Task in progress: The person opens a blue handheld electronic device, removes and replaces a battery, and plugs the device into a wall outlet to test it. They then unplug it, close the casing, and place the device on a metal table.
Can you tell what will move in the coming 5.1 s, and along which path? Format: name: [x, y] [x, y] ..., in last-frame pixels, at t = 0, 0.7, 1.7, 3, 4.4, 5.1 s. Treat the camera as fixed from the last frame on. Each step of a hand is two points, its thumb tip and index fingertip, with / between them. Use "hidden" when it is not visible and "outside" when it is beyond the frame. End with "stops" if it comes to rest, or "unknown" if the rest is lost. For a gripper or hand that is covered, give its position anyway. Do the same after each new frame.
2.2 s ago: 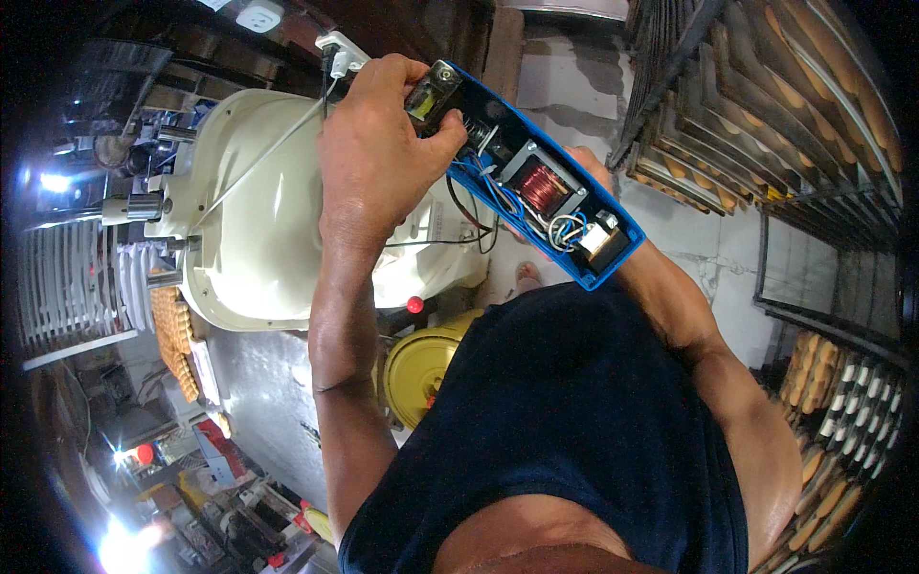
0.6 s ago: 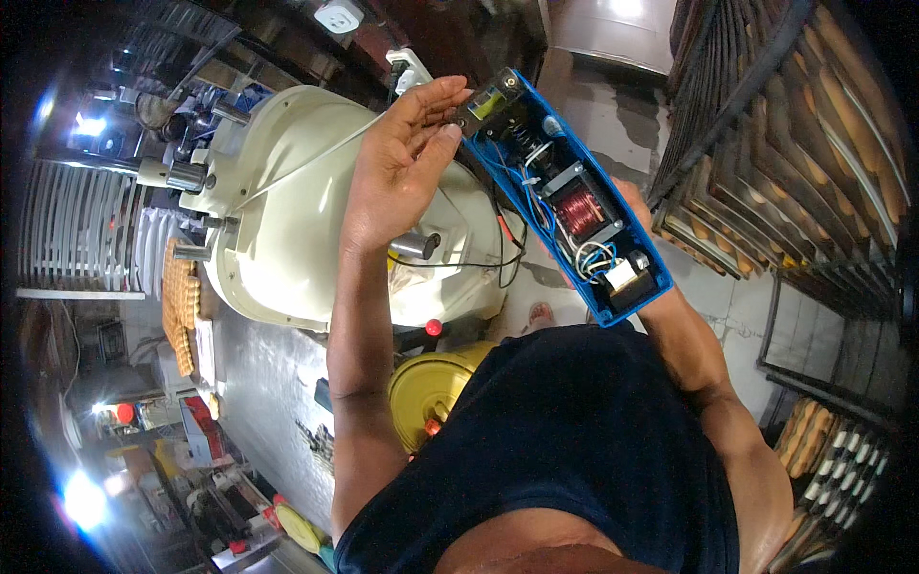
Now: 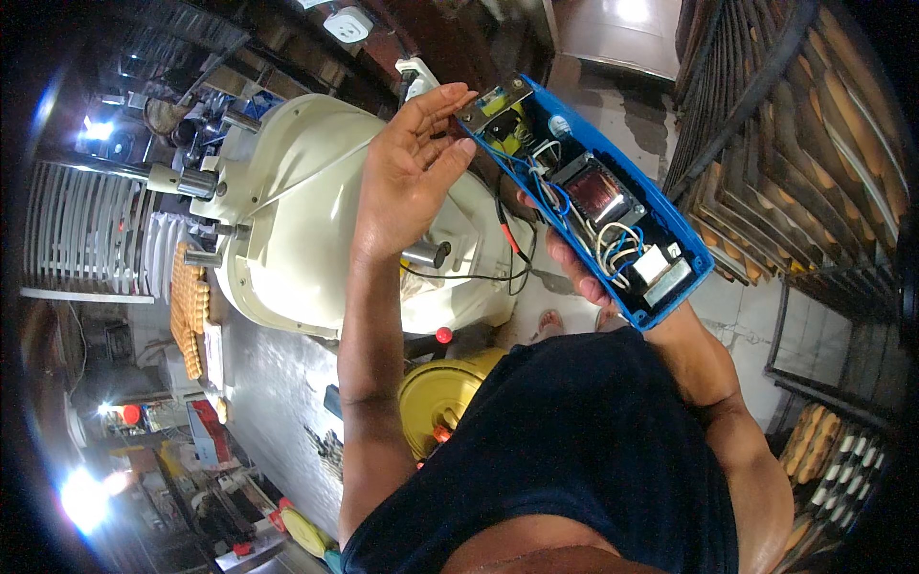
blue electronic device with open casing: [589, 201] [582, 210] [557, 222] [551, 227] [588, 211] [586, 205]
left hand: [470, 142]/[460, 90] [485, 183]/[506, 154] [471, 164]/[467, 120] [494, 145]/[478, 113] [520, 134]/[501, 100] [528, 131]/[507, 96]
right hand: [633, 171]/[554, 193] [637, 173]/[569, 180] [607, 190]/[545, 204] [596, 197]/[542, 221] [615, 179]/[552, 207] [619, 170]/[567, 191]

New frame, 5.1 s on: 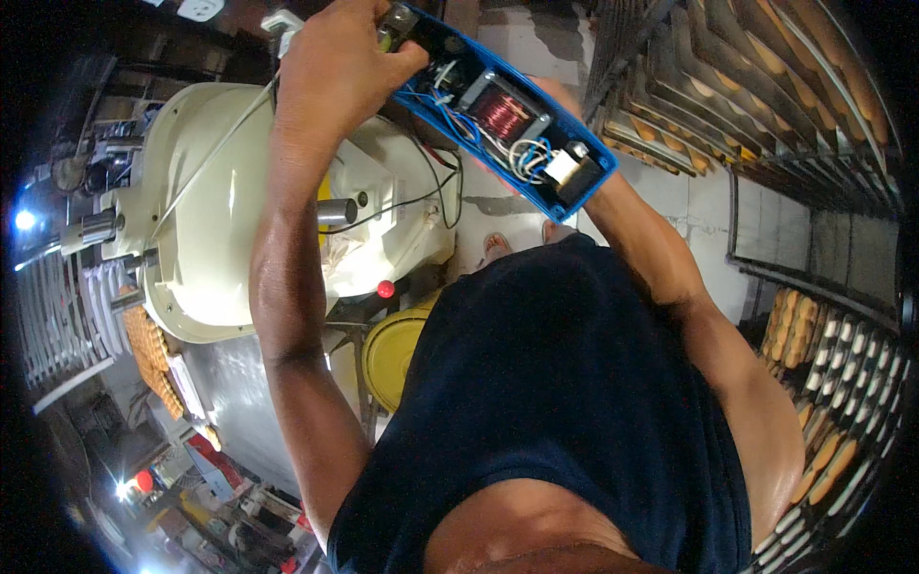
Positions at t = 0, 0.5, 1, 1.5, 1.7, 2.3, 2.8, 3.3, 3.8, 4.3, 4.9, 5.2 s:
blue electronic device with open casing: [498, 112] [496, 119] [525, 84] [492, 91] [503, 92] [545, 87] [545, 85] [538, 68] [555, 79] [539, 86] [557, 87] [554, 84]
black power plug with cord: [274, 32] [274, 32] [274, 32] [274, 32] [274, 32] [274, 32] [274, 32] [270, 40] [289, 31] [288, 28] [226, 41] [209, 17]
left hand: [410, 45]/[380, 14] [420, 45]/[388, 20] [265, 245]/[253, 238] [342, 228]/[341, 224] [341, 226]/[337, 223] [357, 251]/[321, 208] outside [272, 58]/[257, 53] [294, 30]/[278, 41] [291, 26]/[276, 32] [235, 33]/[223, 42] [215, 17]/[200, 27]
right hand: [531, 70]/[475, 103] [526, 87]/[488, 101] [567, 70]/[465, 95] [529, 67]/[420, 99] [539, 70]/[438, 98] [580, 64]/[505, 98] [577, 64]/[492, 89] [572, 51]/[505, 85] [600, 65]/[523, 93] [573, 68]/[511, 93] [595, 78]/[524, 100] [601, 75]/[522, 98]

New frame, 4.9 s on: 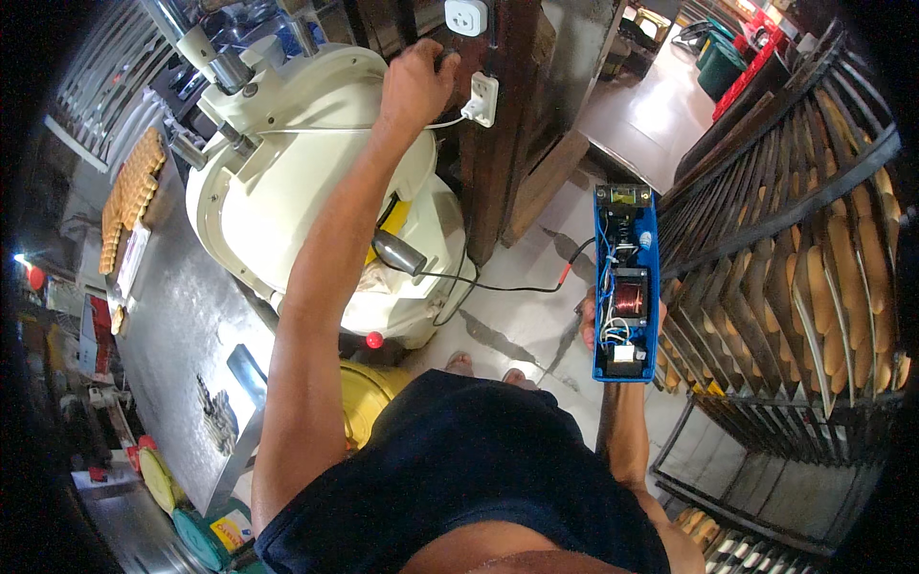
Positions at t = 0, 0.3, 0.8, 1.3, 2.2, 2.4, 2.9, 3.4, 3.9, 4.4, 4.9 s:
blue electronic device with open casing: [626, 284] [627, 281] [620, 274] [609, 250] [596, 273] [593, 263] [568, 249] [551, 237] stops
black power plug with cord: [442, 57] [451, 27] [453, 23] hidden hidden hidden [459, 25] stops
left hand: [457, 61]/[440, 55] [458, 33]/[440, 26] [462, 30]/[445, 24] [471, 32]/[455, 19] [595, 186]/[582, 146] [589, 176]/[576, 140] [563, 167]/[555, 142] [539, 171]/[537, 158] [538, 172]/[536, 162] [539, 179]/[535, 169] [541, 183]/[537, 171]
right hand: [653, 291]/[601, 280] [658, 292]/[602, 278] [651, 282]/[597, 272] [643, 254]/[588, 241] [637, 266]/[600, 254] [638, 257]/[598, 243] [623, 235]/[584, 231] [607, 215]/[566, 219] [602, 213]/[563, 220] [604, 213]/[566, 220] [605, 220]/[564, 225]

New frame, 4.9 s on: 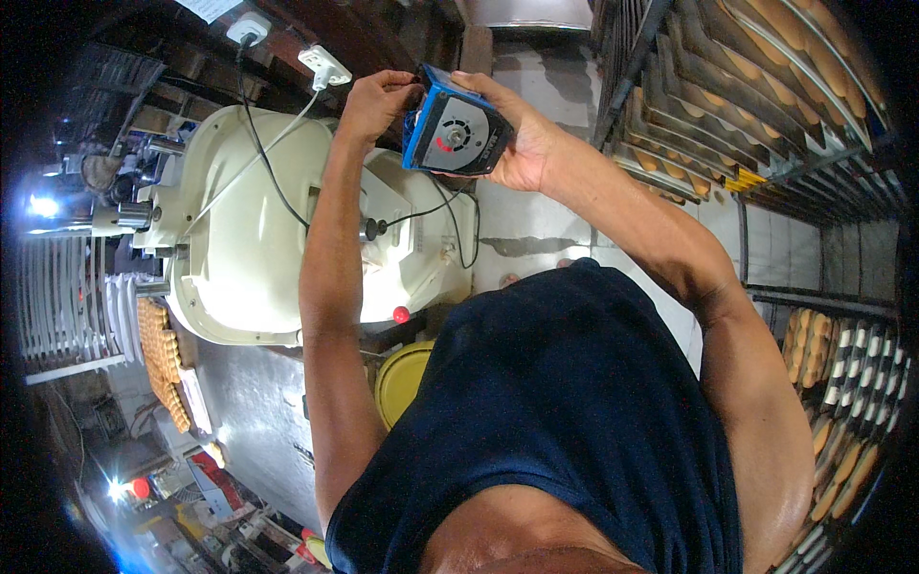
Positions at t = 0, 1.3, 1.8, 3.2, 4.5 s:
blue electronic device with open casing: [451, 123] [438, 55] [441, 47] [459, 96] [439, 116]
left hand: [419, 88]/[413, 81] [406, 156]/[397, 160] [388, 157]/[378, 157] [381, 46]/[353, 15] [390, 76]/[388, 48]
right hand: [461, 72]/[436, 105] [442, 48]/[444, 45] [432, 54]/[459, 38] [508, 71]/[457, 84] [446, 64]/[425, 86]

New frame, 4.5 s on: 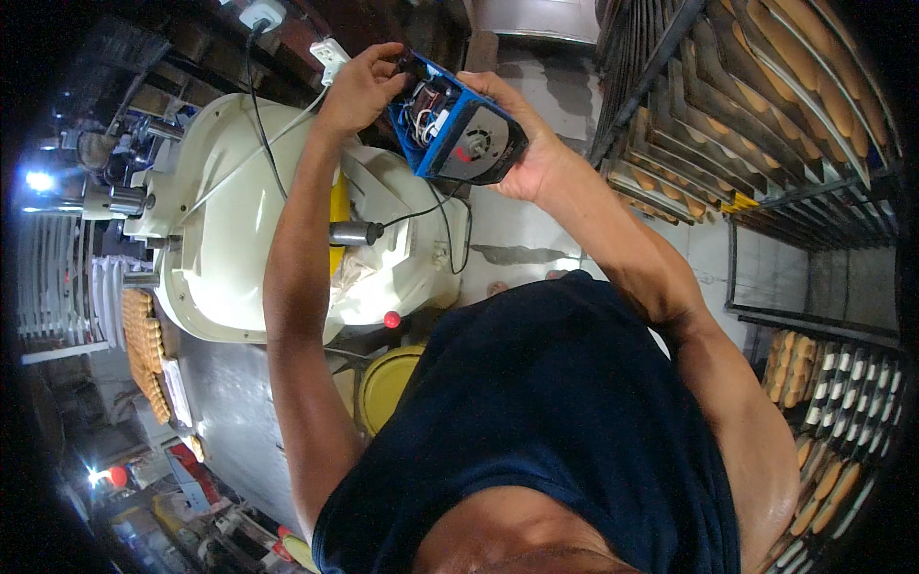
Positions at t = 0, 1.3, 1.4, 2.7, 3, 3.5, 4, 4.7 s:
blue electronic device with open casing: [451, 123] [531, 97] [527, 96] outside outside outside outside outside
black power plug with cord: [260, 26] [556, 230] [575, 231] [451, 39] [439, 40] outside outside outside
left hand: [402, 78]/[402, 48] [523, 248]/[529, 255] [552, 259]/[548, 266] [449, 53]/[463, 51] [441, 56]/[444, 47] outside/[475, 3] outside outside
right hand: [469, 73]/[443, 93] [567, 92]/[518, 118] [568, 90]/[519, 117] outside outside outside outside outside

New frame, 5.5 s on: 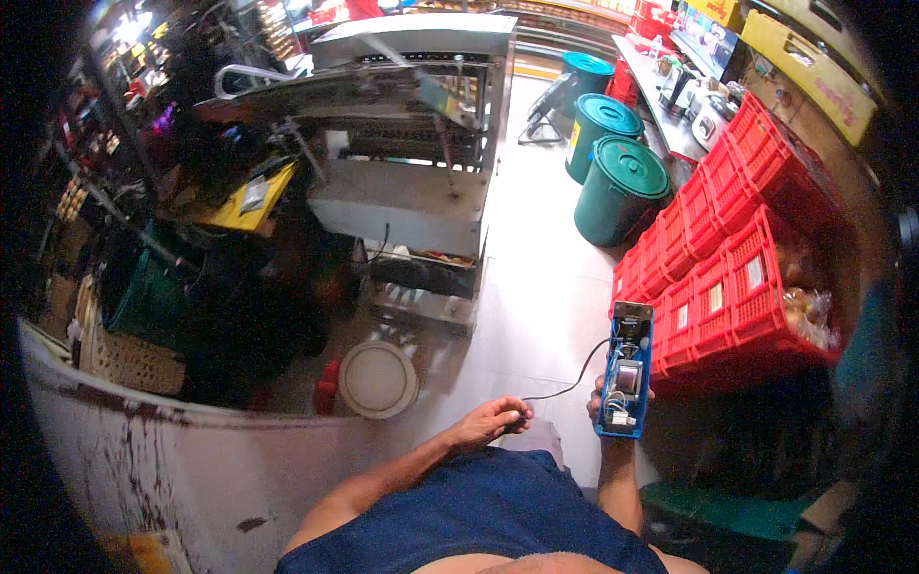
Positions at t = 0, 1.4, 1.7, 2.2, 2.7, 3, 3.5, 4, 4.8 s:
blue electronic device with open casing: [625, 370] [570, 73] [535, 52] [483, 34] [436, 31] [419, 27] [389, 32] [366, 32] [356, 35]
black power plug with cord: [514, 412] [551, 120] [526, 102] [481, 86] [448, 75] [415, 73] [339, 96] [319, 113] [318, 105]
left hand: [518, 413]/[528, 408] [557, 107]/[555, 106] [533, 91]/[531, 90] [485, 72]/[484, 74] [448, 61]/[446, 61] [418, 62]/[414, 63] [342, 88]/[338, 88] [317, 104]/[316, 105] [310, 115]/[309, 113]
right hand: [652, 391]/[604, 375] [583, 73]/[566, 75] [547, 49]/[531, 55] [493, 29]/[479, 35] [440, 26]/[436, 32] [423, 23]/[418, 29] [391, 27]/[388, 35] [370, 25]/[361, 39] [359, 30]/[351, 43]

